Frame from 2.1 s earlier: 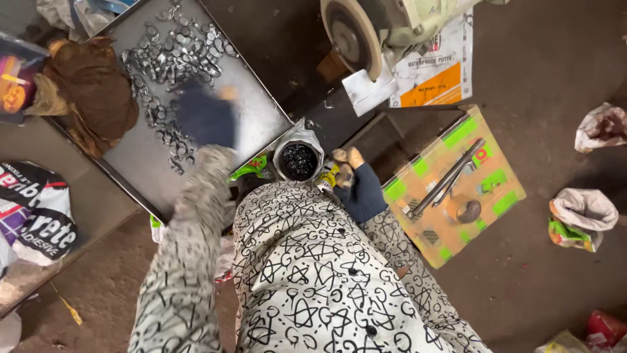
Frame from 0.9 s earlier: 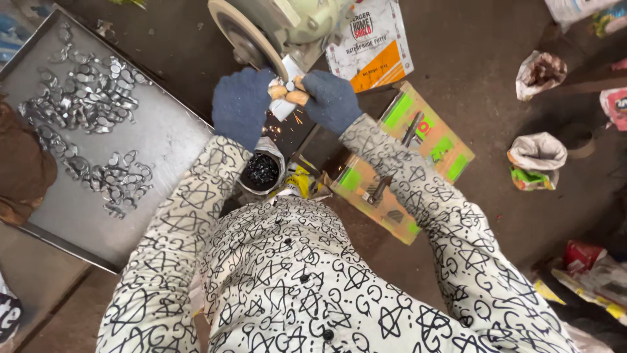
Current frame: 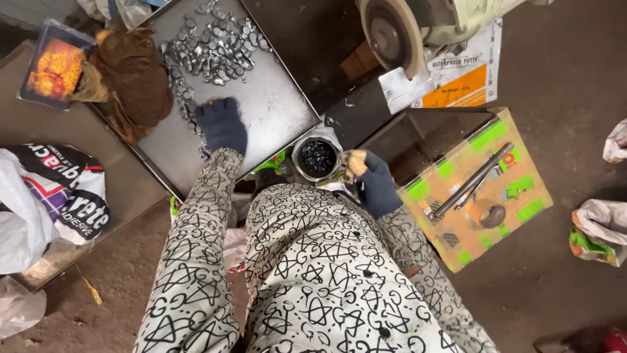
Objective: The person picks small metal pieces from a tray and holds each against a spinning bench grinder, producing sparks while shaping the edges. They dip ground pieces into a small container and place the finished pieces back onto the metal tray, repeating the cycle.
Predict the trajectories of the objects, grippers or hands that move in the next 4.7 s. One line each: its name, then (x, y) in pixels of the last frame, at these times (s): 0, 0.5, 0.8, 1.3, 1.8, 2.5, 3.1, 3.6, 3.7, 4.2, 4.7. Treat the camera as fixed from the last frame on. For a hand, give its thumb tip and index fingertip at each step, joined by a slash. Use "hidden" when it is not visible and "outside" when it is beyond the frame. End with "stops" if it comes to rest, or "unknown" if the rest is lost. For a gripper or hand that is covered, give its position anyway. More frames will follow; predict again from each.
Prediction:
small shiny metal piece: hidden (330, 134) (389, 124) (407, 95) (410, 86) (413, 82) hidden hidden hidden hidden hidden
small shiny metal piece: hidden hidden hidden hidden hidden hidden hidden (393, 118) (396, 114) (410, 94) (418, 82)
left hand: (245, 100)/(236, 88) (323, 126)/(328, 112) (381, 116)/(391, 110) (398, 89)/(401, 70) (401, 85)/(399, 59) (402, 86)/(404, 70) (229, 90)/(215, 74) (392, 124)/(403, 108) (398, 114)/(413, 98) (409, 102)/(408, 71) (414, 83)/(402, 72)
right hand: (352, 157)/(344, 151) (338, 152)/(338, 133) (392, 133)/(395, 113) (411, 89)/(422, 71) (403, 90)/(419, 75) (413, 82)/(414, 63) (365, 156)/(351, 155) (394, 126)/(398, 110) (405, 128)/(407, 115) (420, 112)/(442, 87) (407, 77)/(425, 63)

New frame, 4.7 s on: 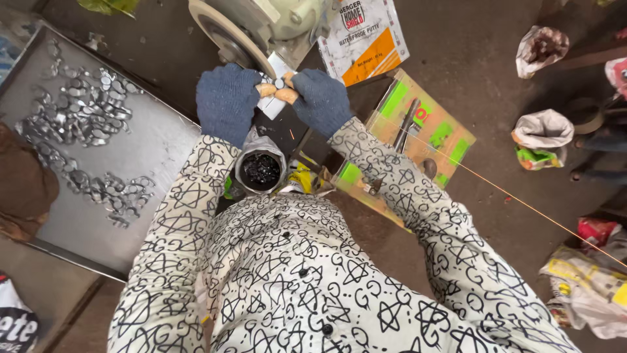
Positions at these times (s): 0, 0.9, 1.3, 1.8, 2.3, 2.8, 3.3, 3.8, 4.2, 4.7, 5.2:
small shiny metal piece: hidden hidden (272, 146) (279, 85) (295, 87) hidden hidden hidden hidden hidden hidden
small shiny metal piece: hidden hidden hidden hidden hidden hidden (273, 88) (275, 83) (275, 163) hidden hidden
left hand: (279, 84)/(264, 77) (146, 177)/(144, 153) (264, 150)/(274, 121) (279, 83)/(264, 75) (294, 119)/(286, 118) (142, 149)/(133, 135) (272, 92)/(259, 70) (274, 81)/(266, 72) (254, 137)/(233, 116) (54, 148)/(13, 149) (119, 206)/(100, 199)
right hand: (256, 85)/(269, 65) (259, 160)/(250, 165) (252, 149)/(252, 137) (258, 88)/(272, 72) (286, 91)/(287, 75) (228, 165)/(227, 168) (260, 92)/(269, 67) (259, 86)/(266, 71) (271, 141)/(252, 148) (212, 175)/(214, 174) (169, 230)/(168, 224)

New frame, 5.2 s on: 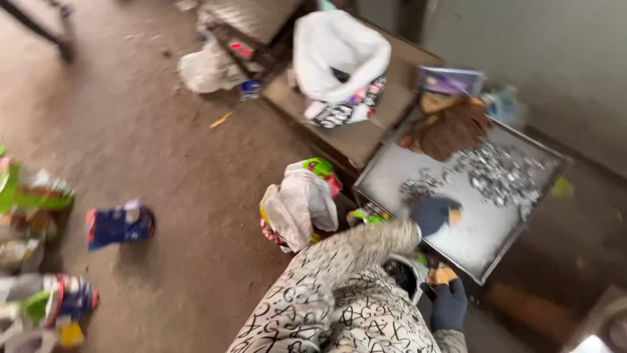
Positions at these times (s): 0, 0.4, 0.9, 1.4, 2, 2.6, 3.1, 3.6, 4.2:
small shiny metal piece: hidden hidden hidden hidden hidden hidden outside outside (482, 334)
left hand: (469, 217)/(469, 202) (475, 266)/(492, 260) outside outside outside (510, 249)/(555, 249) outside outside (511, 193)/(500, 159)
right hand: (441, 249)/(436, 243) (465, 264)/(443, 260) outside/(503, 341) outside outside (490, 302)/(515, 302) outside outside (504, 350)/(490, 333)

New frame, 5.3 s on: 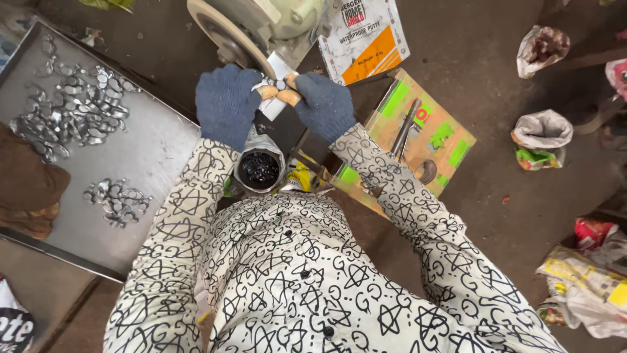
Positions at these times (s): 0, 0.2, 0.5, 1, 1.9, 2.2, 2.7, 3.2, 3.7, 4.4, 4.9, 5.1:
small shiny metal piece: (279, 84) (278, 83) (276, 85) (259, 174) hidden hidden hidden hidden hidden hidden hidden hidden
small shiny metal piece: hidden hidden hidden hidden (242, 140) (270, 99) (274, 107) (270, 100) (278, 83) hidden hidden hidden
left hand: (280, 86)/(266, 71) (276, 85)/(259, 69) (284, 89)/(271, 89) (131, 162)/(106, 151) (238, 134)/(235, 111) (262, 95)/(257, 69) (262, 108)/(274, 91) (265, 102)/(257, 75) (271, 87)/(259, 68) (112, 145)/(69, 130) (267, 105)/(277, 80) (267, 101)/(248, 65)
right hand: (262, 87)/(275, 67) (261, 91)/(268, 71) (259, 85)/(254, 64) (264, 153)/(253, 159) (247, 136)/(235, 151) (265, 104)/(269, 83) (270, 104)/(273, 76) (263, 106)/(272, 82) (264, 93)/(273, 74) (259, 162)/(269, 152) (283, 137)/(285, 120) (286, 110)/(295, 85)

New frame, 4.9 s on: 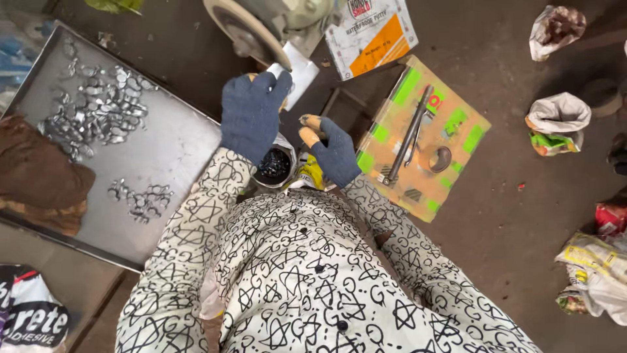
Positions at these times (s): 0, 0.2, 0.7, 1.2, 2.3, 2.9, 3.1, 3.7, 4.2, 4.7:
small shiny metal piece: hidden (285, 86) (294, 72) (291, 75) hidden hidden hidden hidden hidden hidden
small shiny metal piece: hidden hidden hidden hidden (291, 79) (292, 74) (314, 95) hidden hidden hidden
small shiny metal piece: hidden hidden hidden hidden hidden hidden hidden (241, 144) (294, 73) (290, 74)
left hand: (283, 96)/(292, 70) (283, 91)/(264, 55) (294, 73)/(279, 64) (301, 110)/(284, 84) (286, 81)/(271, 61) (289, 81)/(282, 65) (318, 127)/(300, 93) (220, 132)/(208, 115) (295, 77)/(279, 68) (293, 85)/(289, 65)
right hand: (299, 127)/(300, 110) (302, 99)/(310, 74) (275, 75)/(290, 53) (284, 75)/(274, 61) (280, 89)/(292, 71) (288, 73)/(282, 58) (317, 75)/(314, 70) (254, 158)/(255, 139) (280, 77)/(291, 55) (282, 75)/(279, 53)

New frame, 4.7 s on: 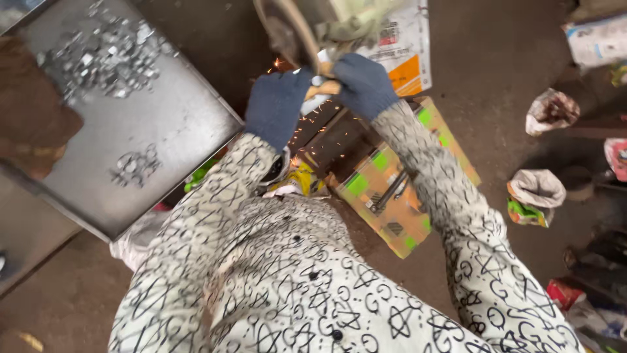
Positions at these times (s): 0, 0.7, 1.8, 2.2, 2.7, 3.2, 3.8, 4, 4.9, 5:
small shiny metal piece: hidden hidden (318, 81) (283, 167) hidden hidden hidden hidden hidden hidden
small shiny metal piece: hidden hidden hidden hidden (261, 132) (322, 83) (323, 86) (290, 156) hidden hidden
left hand: (316, 92)/(318, 72) (206, 130)/(193, 107) (324, 85)/(317, 75) (174, 143)/(128, 131) (250, 125)/(263, 100) (319, 83)/(309, 65) (327, 94)/(324, 89) (263, 127)/(242, 102) (325, 81)/(308, 66) (323, 80)/(306, 66)
right hand: (310, 79)/(313, 58) (267, 144)/(282, 124) (315, 79)/(309, 61) (291, 152)/(278, 153) (280, 153)/(275, 130) (314, 85)/(327, 68) (323, 75)/(332, 54) (303, 138)/(289, 140) (308, 82)/(324, 70) (306, 81)/(323, 68)

